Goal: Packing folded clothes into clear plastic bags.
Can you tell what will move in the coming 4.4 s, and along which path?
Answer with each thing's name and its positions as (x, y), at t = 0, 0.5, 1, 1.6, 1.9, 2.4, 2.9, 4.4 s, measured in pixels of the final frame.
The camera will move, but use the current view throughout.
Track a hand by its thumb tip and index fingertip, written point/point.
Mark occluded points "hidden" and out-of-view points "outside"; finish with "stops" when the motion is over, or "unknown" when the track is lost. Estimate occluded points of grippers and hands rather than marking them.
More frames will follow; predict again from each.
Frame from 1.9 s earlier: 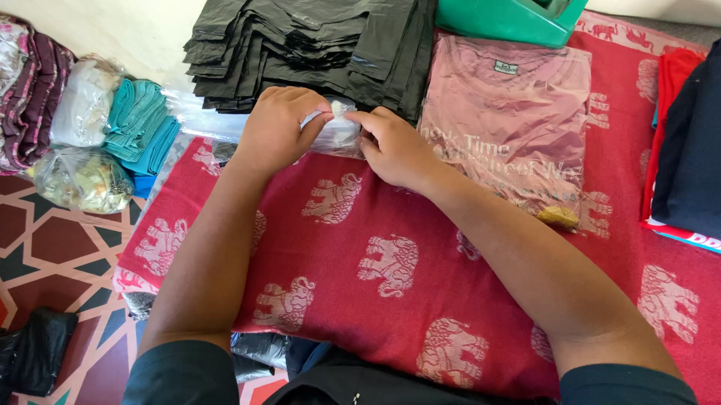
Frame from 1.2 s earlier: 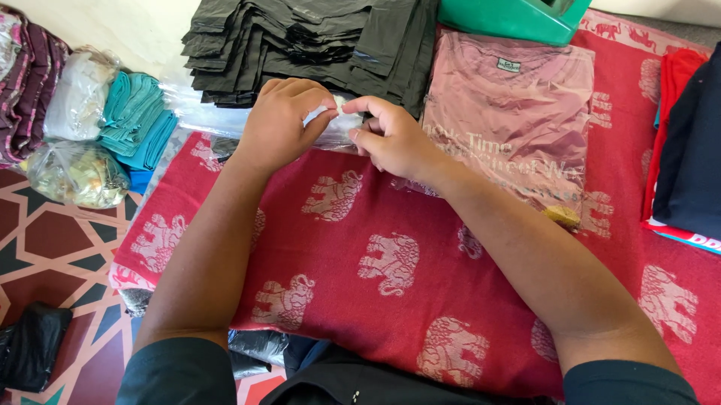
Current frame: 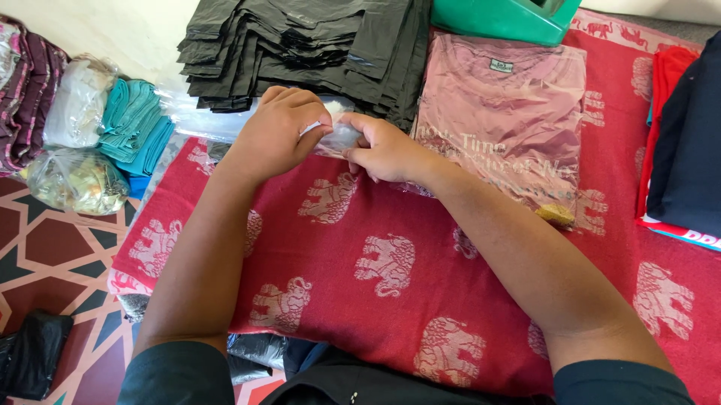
clear plastic bag: hidden (321, 126) (316, 127) (301, 137) (303, 146) (338, 206) (440, 211) (467, 175)
left hand: (326, 130)/(322, 127) (323, 146)/(317, 144) (312, 149)/(316, 147) (264, 86)/(291, 85) (279, 95)/(303, 109) (295, 99)/(312, 107) (354, 119)/(338, 102) (303, 95)/(307, 97)
right hand: (351, 154)/(341, 122) (352, 155)/(340, 136) (347, 151)/(338, 126) (349, 153)/(360, 160) (341, 177)/(348, 181) (406, 258)/(399, 278) (599, 277)/(581, 173) outside/(704, 141)

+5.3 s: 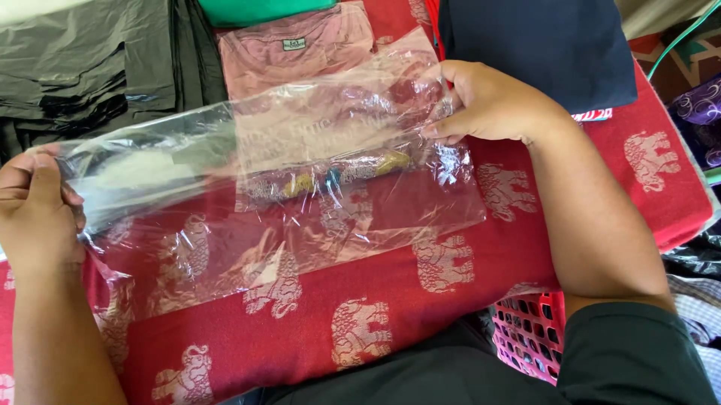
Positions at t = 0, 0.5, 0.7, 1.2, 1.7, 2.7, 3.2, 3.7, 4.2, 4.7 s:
clear plastic bag: (276, 186) (279, 190) (279, 192) (282, 204) (289, 249) (276, 240) (288, 190) (276, 175) (258, 169) (238, 167)
left hand: (38, 158)/(52, 153) (39, 160)/(53, 168) (48, 162)/(56, 165) (49, 166)/(54, 162) (80, 171)/(86, 173) (54, 132)/(60, 144) (98, 82)/(84, 100) (165, 119)/(126, 98) (182, 145)/(155, 122) (178, 141)/(134, 106)
right hand: (430, 137)/(419, 92) (421, 104)/(425, 117) (429, 117)/(425, 118) (435, 127)/(414, 104) (408, 100)/(403, 103) (354, 181)/(339, 135) (344, 162)/(331, 131) (343, 178)/(326, 129) (421, 125)/(405, 78) (527, 120)/(518, 62)

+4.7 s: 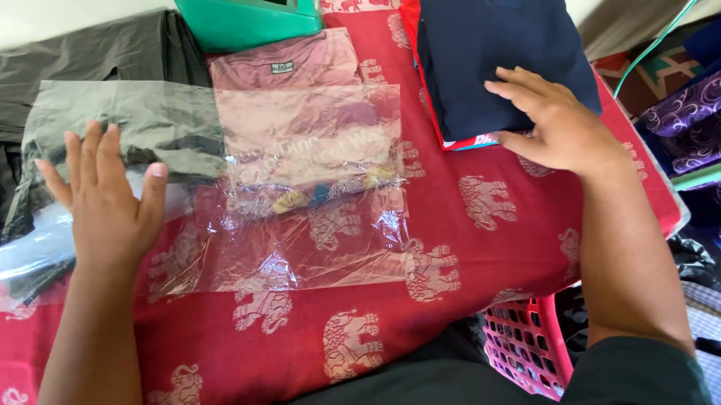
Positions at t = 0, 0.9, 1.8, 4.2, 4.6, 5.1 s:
clear plastic bag: (220, 189) (217, 187) (216, 187) (175, 190) stops
folded navy pants: (507, 58) (513, 30) (503, 106) (454, 160) (361, 193) (357, 185)
left hand: (157, 165)/(111, 131) (289, 222)/(271, 172) (287, 228)/(277, 187) (332, 238)/(348, 203) (274, 226)/(277, 216) (279, 195)/(269, 190)
right hand: (503, 141)/(491, 86) (563, 73)/(564, 36) (483, 79)/outside (462, 100)/(429, 56) (366, 122)/(353, 93) (405, 122)/(410, 122)

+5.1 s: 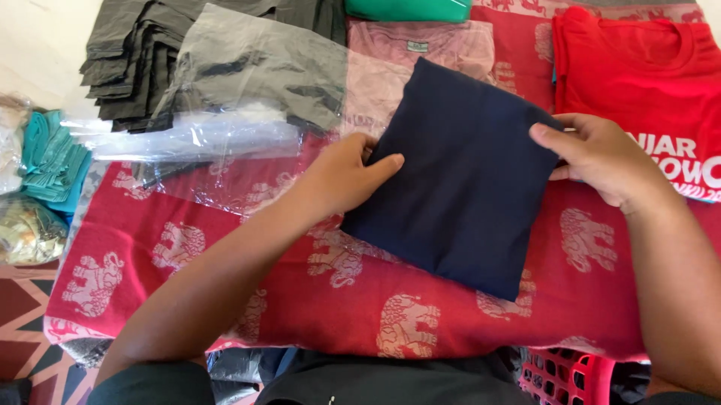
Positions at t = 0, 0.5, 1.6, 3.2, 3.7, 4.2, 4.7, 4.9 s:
clear plastic bag: (304, 126) (304, 126) (304, 126) (337, 149) (354, 135) stops
folded navy pants: (456, 178) (456, 185) (480, 188) hidden (494, 174) (495, 176) (498, 179) (498, 171)
left hand: (393, 163)/(378, 156) (424, 130)/(406, 137) (420, 146)/(435, 124) (348, 133)/(329, 96) (349, 131)/(336, 92) (424, 190)/(403, 157) (432, 247)/(441, 210) (410, 220)/(437, 201)
right hand: (538, 129)/(537, 131) (516, 156)/(527, 137) outside/(571, 85) unknown

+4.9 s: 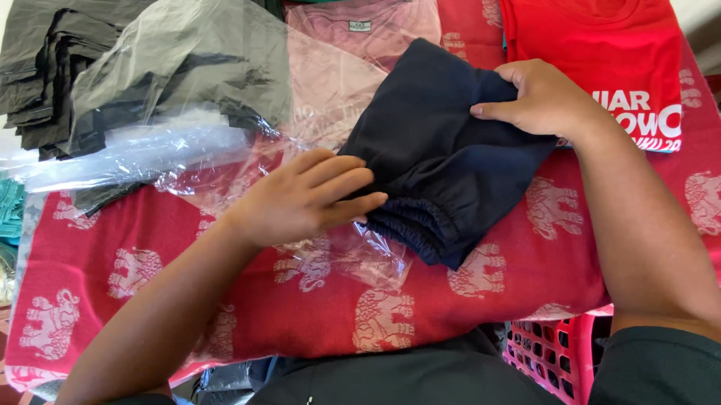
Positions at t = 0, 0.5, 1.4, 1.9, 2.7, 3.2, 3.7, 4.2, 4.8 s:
clear plastic bag: (254, 141) (254, 141) (254, 141) (254, 141) (268, 137) (256, 136) (247, 140) (252, 132) (264, 132)
folded navy pants: (445, 149) (448, 147) (452, 145) (461, 128) (508, 107) (527, 200) (422, 177) (394, 179) (388, 175)
left hand: (360, 214)/(383, 191) (348, 183)/(378, 155) (371, 198)/(405, 158) (435, 131)/(442, 46) (405, 198)/(394, 194) (341, 149)/(334, 176) (361, 151)/(355, 170) (396, 167)/(389, 125) (398, 200)/(392, 158)
right hand: (482, 112)/(483, 100) (492, 102)/(487, 85) (496, 96)/(475, 70) (465, 173)/(466, 98) (552, 131)/(539, 67) (581, 216)/(558, 149) (463, 199)/(437, 133) (400, 202)/(399, 150) (433, 196)/(409, 126)

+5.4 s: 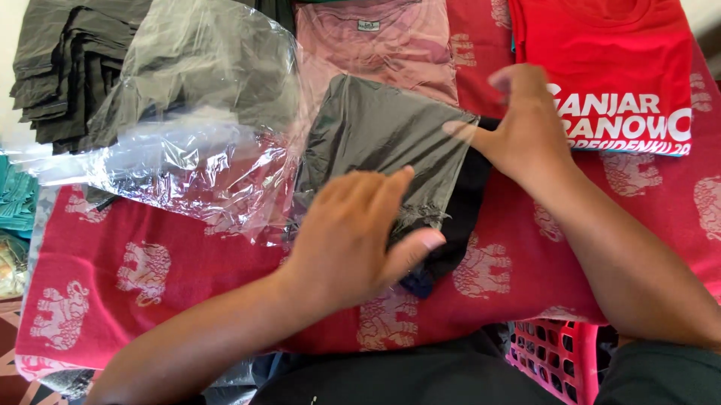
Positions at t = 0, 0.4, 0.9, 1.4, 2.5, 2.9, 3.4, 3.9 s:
clear plastic bag: (282, 141) (285, 142) (290, 146) (287, 147) (283, 151) (346, 85) (371, 68) (360, 59)
folded navy pants: (394, 180) (403, 175) (407, 178) (401, 177) (385, 182) (420, 132) (414, 136) (384, 131)
left hand: (438, 235)/(404, 167) (335, 203)/(346, 166) (364, 225)/(366, 172) (355, 218)/(367, 172) (298, 282)/(277, 305) (319, 190)/(301, 151) (340, 183)/(347, 172) (312, 213)/(284, 118)
right hand: (457, 126)/(496, 87) (439, 240)/(440, 194) (398, 304)/(363, 246) (381, 325)/(351, 230) (414, 126)/(411, 103) (485, 88)/(483, 78) (483, 125)/(479, 113) (464, 159)/(468, 110)

